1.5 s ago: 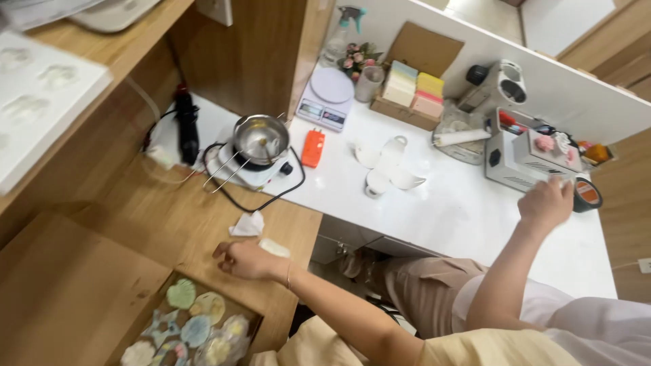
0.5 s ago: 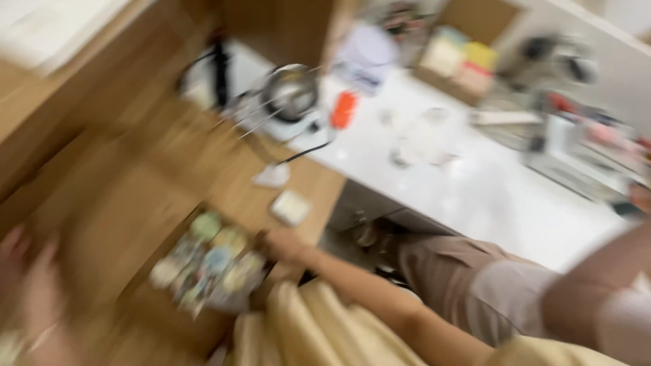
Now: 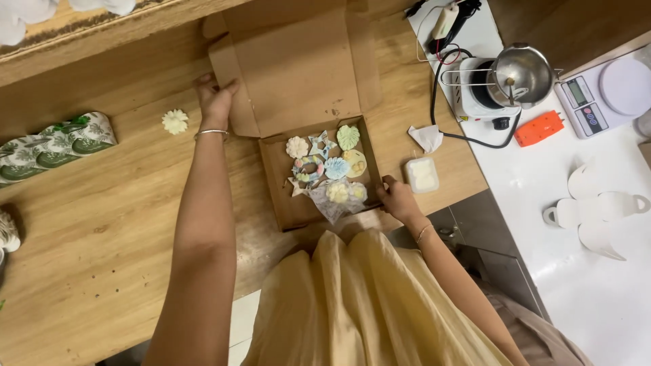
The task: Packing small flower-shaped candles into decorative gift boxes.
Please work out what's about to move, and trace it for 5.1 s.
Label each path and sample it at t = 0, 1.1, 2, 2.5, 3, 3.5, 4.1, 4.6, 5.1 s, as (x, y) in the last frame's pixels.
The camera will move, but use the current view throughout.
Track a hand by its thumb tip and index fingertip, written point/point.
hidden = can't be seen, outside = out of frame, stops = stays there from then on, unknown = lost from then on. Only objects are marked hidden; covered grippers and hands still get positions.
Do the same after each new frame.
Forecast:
open cardboard box of candles: (319, 168) (316, 139) (339, 132) stops
green and white folding gift box: (95, 132) (95, 132) (95, 132) (110, 145) (166, 246) (161, 257) (170, 257) (176, 259) (170, 261)
green ribbon: hidden hidden hidden hidden hidden (100, 289) (94, 277) (115, 270) (105, 275)
left hand: (237, 85)/(214, 75) (251, 263)/(248, 252) outside (38, 126)/(31, 116) (106, 265)/(103, 259) (108, 294)/(85, 275) (113, 291)/(101, 280) (129, 288)/(122, 281) (106, 299)/(98, 290)
right hand: (378, 187)/(381, 183) (375, 155)/(381, 145) (204, 240)/(206, 222) (144, 277)/(150, 256) (120, 266)/(117, 248) (118, 277)/(108, 272) (97, 255)/(94, 235) (119, 286)/(121, 280) (125, 285)/(125, 278)

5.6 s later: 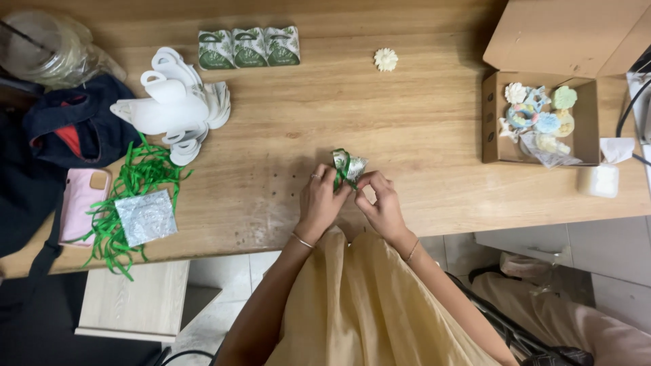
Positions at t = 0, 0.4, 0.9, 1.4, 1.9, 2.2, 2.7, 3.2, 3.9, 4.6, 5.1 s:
green and white folding gift box: (350, 171) (352, 190) (350, 196) (323, 183) (323, 183) (323, 183) (337, 177) (328, 183) (325, 171) (321, 171) (329, 180)
green ribbon: (341, 170) (349, 183) (355, 194) (323, 200) (146, 210) (75, 199) hidden hidden hidden hidden hidden
left hand: (348, 184)/(337, 177) (350, 189)/(340, 183) (349, 205)/(338, 198) (322, 232)/(287, 181) (96, 239)/(108, 238) (70, 209)/(76, 211) (285, 197)/(281, 189) (317, 186)/(314, 185) (321, 186)/(316, 170) (316, 185)/(318, 169) (333, 186)/(336, 169)
right hand: (362, 193)/(361, 186) (368, 185)/(366, 182) (376, 184)/(370, 180) (330, 214)/(318, 216) (200, 181)/(197, 178) (240, 111)/(236, 106) (343, 163)/(341, 158) (335, 169)/(340, 172) (332, 177)/(333, 168) (324, 173)/(336, 161) (342, 184)/(350, 168)

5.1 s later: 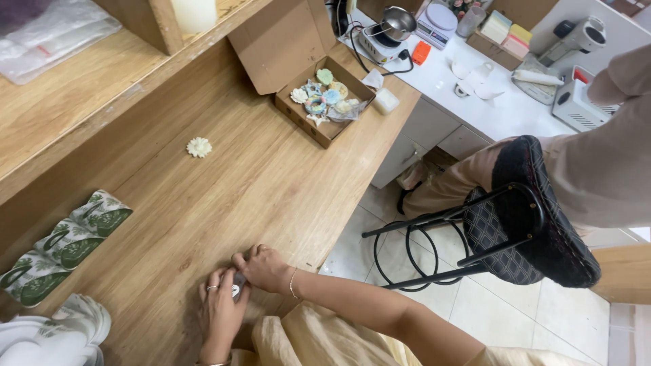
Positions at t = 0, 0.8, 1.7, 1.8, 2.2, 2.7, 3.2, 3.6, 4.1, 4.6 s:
green and white folding gift box: (237, 284) (232, 274) (216, 286) (217, 286) (164, 329) stops
small white molded candle: hidden hidden (237, 269) (238, 268) (223, 263) (222, 261) (221, 263) (199, 260) (212, 261) (240, 239)
clear printed plastic pouch: hidden (246, 267) (242, 270) (242, 270) (226, 266) (217, 268) (221, 270) (197, 266) (212, 268) (206, 280)
left hand: (245, 285)/(234, 270) (255, 275)/(237, 258) (245, 279)/(221, 273) (247, 280)/(216, 272) (229, 285)/(210, 262) (206, 260)/(209, 250) (207, 263)/(210, 251) (194, 258)/(180, 252) (191, 259)/(185, 253) (187, 275)/(182, 264)
right hand: (252, 272)/(245, 256) (264, 256)/(246, 246) (250, 264)/(254, 250) (253, 270)/(257, 256) (240, 265)/(239, 253) (236, 266)/(220, 250) (241, 260)/(235, 248) (246, 230)/(240, 231) (234, 273)/(218, 244) (248, 242)/(236, 227)

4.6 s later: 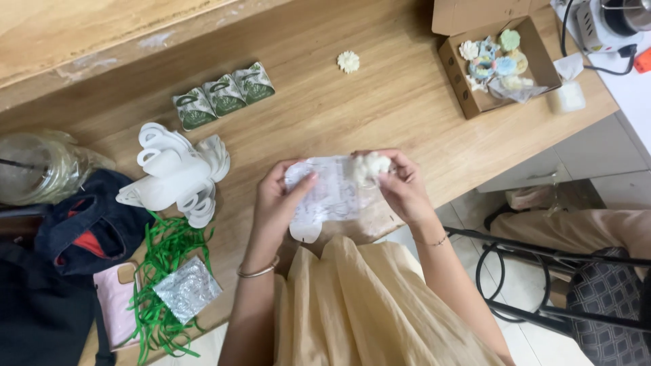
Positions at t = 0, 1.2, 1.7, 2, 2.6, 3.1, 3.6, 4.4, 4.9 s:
small white molded candle: (371, 168) (342, 161) (335, 150) (340, 153) (336, 151) (358, 143) (357, 156) (361, 169) (344, 182)
clear printed plastic pouch: (325, 189) (336, 223) (328, 219) (329, 226) (338, 210) (352, 224) (345, 215) (339, 220) (333, 226)
left hand: (313, 176)/(311, 165) (361, 185)/(335, 144) (332, 171)/(327, 143) (328, 172)/(337, 145) (348, 175)/(325, 138) (366, 187)/(342, 144) (363, 181)/(331, 140) (351, 187)/(332, 158) (349, 194)/(333, 159)
right hand: (379, 175)/(372, 155) (379, 139)/(339, 125) (400, 146)/(360, 118) (404, 152)/(373, 121) (353, 174)/(353, 137) (377, 153)/(358, 132) (380, 156)/(356, 147) (360, 178)/(367, 163) (346, 195)/(352, 171)

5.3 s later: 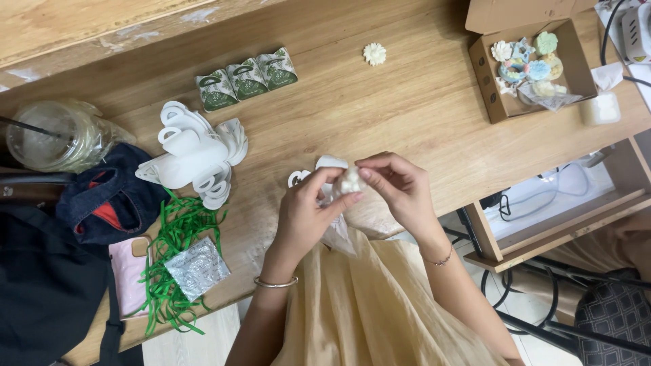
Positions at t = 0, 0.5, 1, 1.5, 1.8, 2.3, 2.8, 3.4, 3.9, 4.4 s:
small white molded candle: (350, 182) (348, 173) (408, 60) (386, 57) (379, 42) stops
clear printed plastic pouch: (338, 229) (350, 228) (354, 213) (353, 233) (343, 202) (358, 206) (275, 226) (262, 216) (239, 249) (197, 270)
stack of silvery plastic pouches: (197, 268) (197, 268) (197, 268) (197, 268) (197, 268) (197, 268) (197, 268) (197, 268) (199, 269) (191, 282)
left hand: (359, 193)/(343, 171) (361, 180)/(343, 176) (381, 185)/(349, 170) (356, 205)/(334, 197) (336, 190)/(316, 187) (347, 217)/(314, 206) (196, 255)/(198, 253) (163, 263)/(183, 267) (173, 262)/(185, 258) (164, 282)/(127, 278)
right hand: (364, 175)/(361, 163) (367, 177)/(352, 177) (414, 53)/(409, 60) (390, 49)/(390, 53) (379, 71)/(373, 69) (351, 205)/(343, 206) (272, 235)/(267, 238) (231, 218)/(240, 219) (209, 241)/(217, 238) (341, 185)/(348, 166)

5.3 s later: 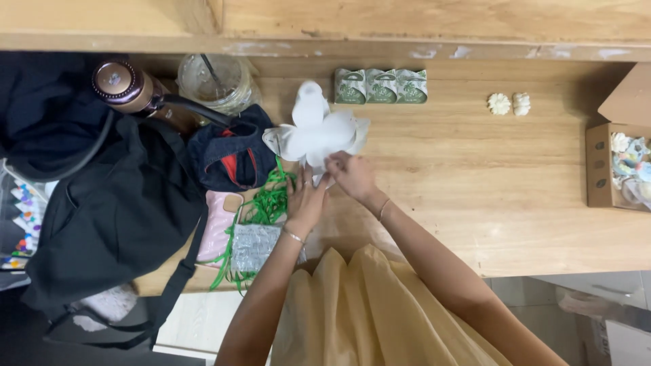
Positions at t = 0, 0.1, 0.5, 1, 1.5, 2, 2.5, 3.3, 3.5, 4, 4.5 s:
green and white folding gift box: (317, 137) (313, 141) (314, 153) stops
green and white folding gift box: (412, 86) (412, 86) (410, 120) (408, 165) (405, 214) (401, 225) (402, 224) (398, 223) (404, 226) (399, 237) (409, 242)
left hand: (328, 193)/(328, 170) (321, 197)/(321, 173) (321, 216)/(320, 198) (341, 208)/(342, 203) (402, 213)/(397, 206) (403, 229)/(401, 226) (407, 229)/(402, 217) (389, 230)/(393, 221) (395, 231)/(392, 214) (386, 245)/(386, 206) (401, 224)/(382, 199)
right hand: (330, 158)/(331, 157) (321, 162)/(327, 162) (330, 152)/(335, 152) (415, 92)/(420, 81) (418, 210)/(416, 204) (417, 221)/(414, 222) (413, 226)/(407, 222) (403, 229)/(407, 223) (432, 226)/(430, 218) (404, 219)/(412, 215) (419, 225)/(417, 224)

